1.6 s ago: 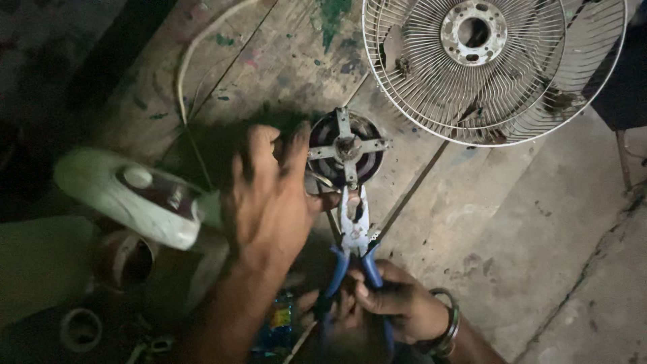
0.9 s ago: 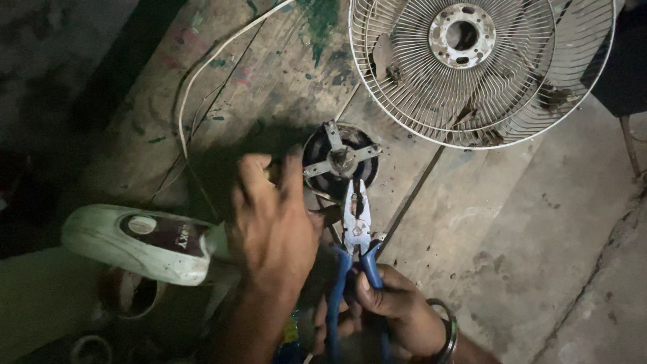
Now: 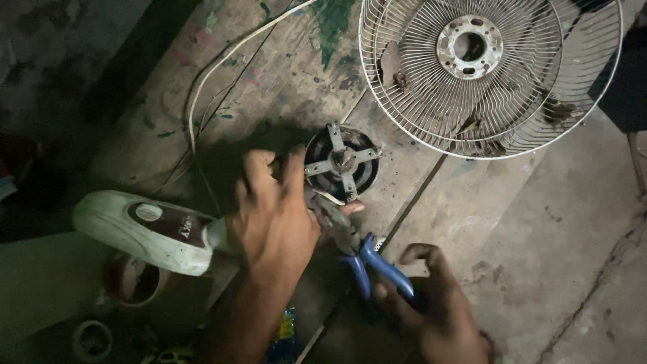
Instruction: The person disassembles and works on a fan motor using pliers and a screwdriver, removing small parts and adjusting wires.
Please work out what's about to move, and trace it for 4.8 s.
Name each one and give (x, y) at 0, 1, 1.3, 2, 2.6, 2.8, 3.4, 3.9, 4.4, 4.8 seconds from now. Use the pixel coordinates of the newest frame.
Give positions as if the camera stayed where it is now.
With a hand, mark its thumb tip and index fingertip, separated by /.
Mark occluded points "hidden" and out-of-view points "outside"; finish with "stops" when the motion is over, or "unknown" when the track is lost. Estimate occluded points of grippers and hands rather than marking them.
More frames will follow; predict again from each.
left hand: (320, 203)/(297, 148) (310, 209)/(293, 150) (315, 212)/(297, 150) (314, 215)/(295, 148) (306, 213)/(294, 150) (314, 216)/(296, 151) (311, 218)/(293, 154) (313, 217)/(298, 152) (307, 221)/(294, 148) (317, 228)/(295, 154)
right hand: (388, 291)/(406, 270) (385, 303)/(353, 288) (386, 302)/(340, 287) (379, 305)/(363, 299) (378, 301)/(363, 295) (377, 296)/(365, 295) (385, 296)/(338, 256) (355, 282)/(344, 298) (355, 284)/(349, 298) (371, 290)/(361, 303)

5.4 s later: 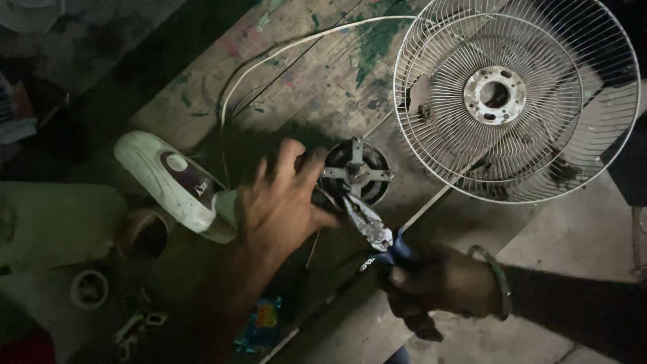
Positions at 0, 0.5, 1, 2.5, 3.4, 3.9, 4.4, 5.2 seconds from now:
blue-handled pliers: (385, 246) (377, 245) (355, 245) (362, 259) (387, 230) (344, 252) (338, 251) (350, 257)
left hand: (336, 226)/(322, 149) (329, 217)/(318, 141) (310, 211)/(317, 146) (318, 216)/(325, 154) (332, 222)/(323, 149) (307, 210)/(320, 148) (307, 209)/(317, 150) (312, 216)/(320, 154)
right hand: (398, 279)/(397, 285) (395, 263)/(384, 282) (366, 265)/(324, 281) (357, 276)/(333, 287) (412, 243)/(412, 266) (347, 280)/(332, 286) (339, 269)/(323, 296) (341, 268)/(324, 286)

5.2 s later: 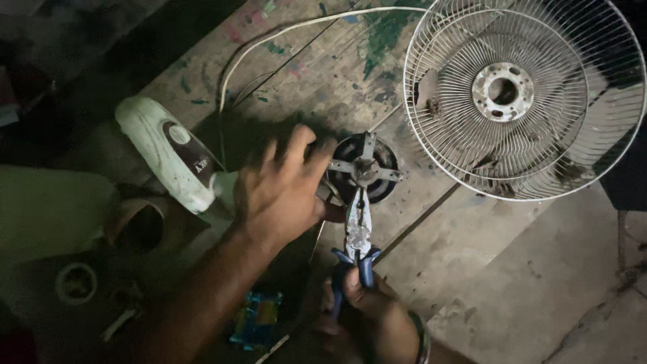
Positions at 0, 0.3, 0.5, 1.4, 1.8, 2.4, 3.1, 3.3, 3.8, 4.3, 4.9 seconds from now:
blue-handled pliers: (358, 253) (375, 252) (399, 217) (343, 246) (347, 248) (396, 218) (343, 267) (345, 257) (344, 248) (342, 253) (398, 221)
left hand: (317, 209)/(329, 145) (328, 217)/(329, 144) (342, 219)/(326, 142) (313, 201)/(326, 138) (311, 202)/(325, 139) (336, 216)/(322, 139) (315, 200)/(325, 139) (313, 198)/(323, 139) (309, 203)/(323, 140) (314, 200)/(326, 139) (336, 220)/(324, 141)
right hand: (349, 264)/(330, 282) (385, 273)/(380, 282) (432, 236)/(418, 242) (339, 264)/(314, 286) (340, 260)/(314, 279) (423, 235)/(420, 250) (340, 295)/(319, 286) (342, 281)/(318, 276) (343, 268)/(307, 278) (338, 273)/(309, 282) (420, 237)/(426, 254)

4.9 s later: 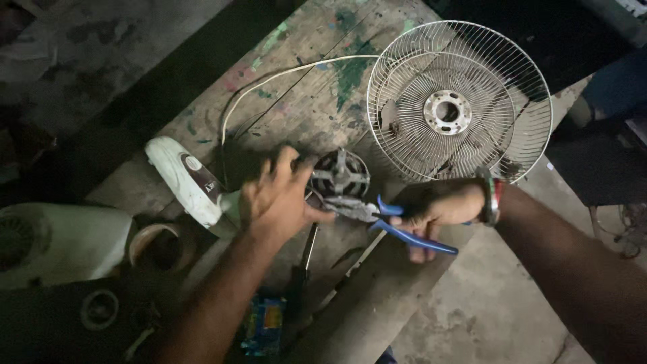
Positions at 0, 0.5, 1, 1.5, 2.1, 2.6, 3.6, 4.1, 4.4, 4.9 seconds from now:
blue-handled pliers: (378, 215) (350, 243) (339, 243) (339, 248) (338, 248) (340, 239) (378, 242) (433, 300) stops
left hand: (328, 221)/(311, 158) (321, 211)/(311, 155) (305, 209)/(309, 158) (306, 209)/(309, 162) (305, 205)/(311, 156) (307, 208)/(311, 157) (340, 214)/(311, 155) (308, 199)/(313, 156) (313, 203)/(309, 161) (319, 203)/(309, 154)
right hand: (397, 224)/(405, 240) (365, 274)/(340, 266) (353, 261)/(331, 264) (355, 259)/(331, 258) (351, 262)/(325, 257) (350, 252)/(335, 267) (387, 257)/(384, 248) (349, 223)/(350, 199) (341, 208)/(342, 183) (346, 213)/(357, 212)

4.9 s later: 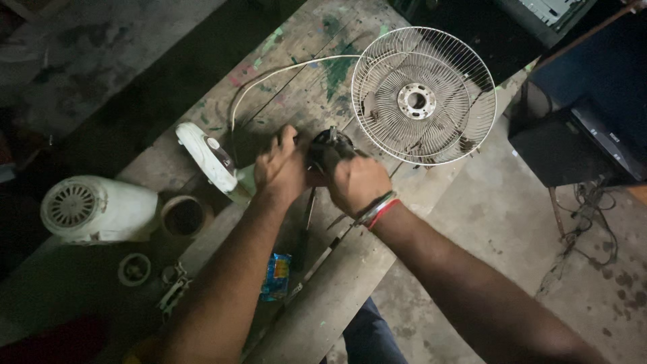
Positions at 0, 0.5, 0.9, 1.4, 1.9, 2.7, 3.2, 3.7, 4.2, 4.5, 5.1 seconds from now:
left hand: (316, 175)/(307, 134) (306, 167)/(311, 131) (310, 172)/(311, 131) (310, 175)/(309, 134) (318, 175)/(310, 132) (315, 174)/(308, 133) (312, 176)/(308, 133) (315, 172)/(309, 128) (315, 175)/(305, 131) (317, 172)/(308, 131) (305, 159)/(312, 127)
right hand: (338, 180)/(347, 179) (332, 172)/(338, 159) (338, 164)/(333, 157) (338, 169)/(335, 157) (330, 172)/(342, 158) (328, 169)/(341, 159) (326, 168)/(342, 158) (325, 169)/(341, 156) (336, 163)/(335, 154) (338, 162)/(331, 158) (340, 161)/(341, 157)

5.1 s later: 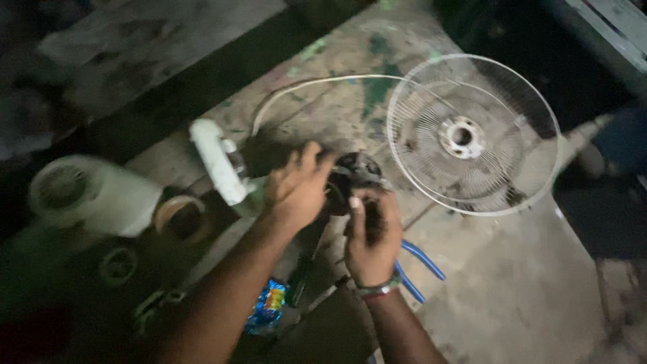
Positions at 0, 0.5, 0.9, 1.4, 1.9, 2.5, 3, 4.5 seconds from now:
blue-handled pliers: (405, 250) (405, 250) (405, 250) (405, 250) (396, 231) (401, 229) (469, 217) (469, 217)
fan motor on white stand: (356, 174) (356, 170) (358, 168) (354, 147) (368, 151) (371, 141) (365, 168) (363, 207)
left hand: (320, 188)/(331, 155) (359, 202)/(332, 151) (354, 203)/(331, 155) (355, 187)/(321, 130) (364, 177)/(329, 125) (365, 158)/(332, 119) (355, 199)/(325, 142) (359, 225)/(360, 212)
right hand: (357, 199)/(359, 195) (210, 218)/(198, 206) (193, 214)/(200, 200) (397, 219)/(400, 208) (407, 242)/(417, 224) (403, 245)/(415, 227) (368, 197)/(403, 158) (351, 227)/(371, 179)

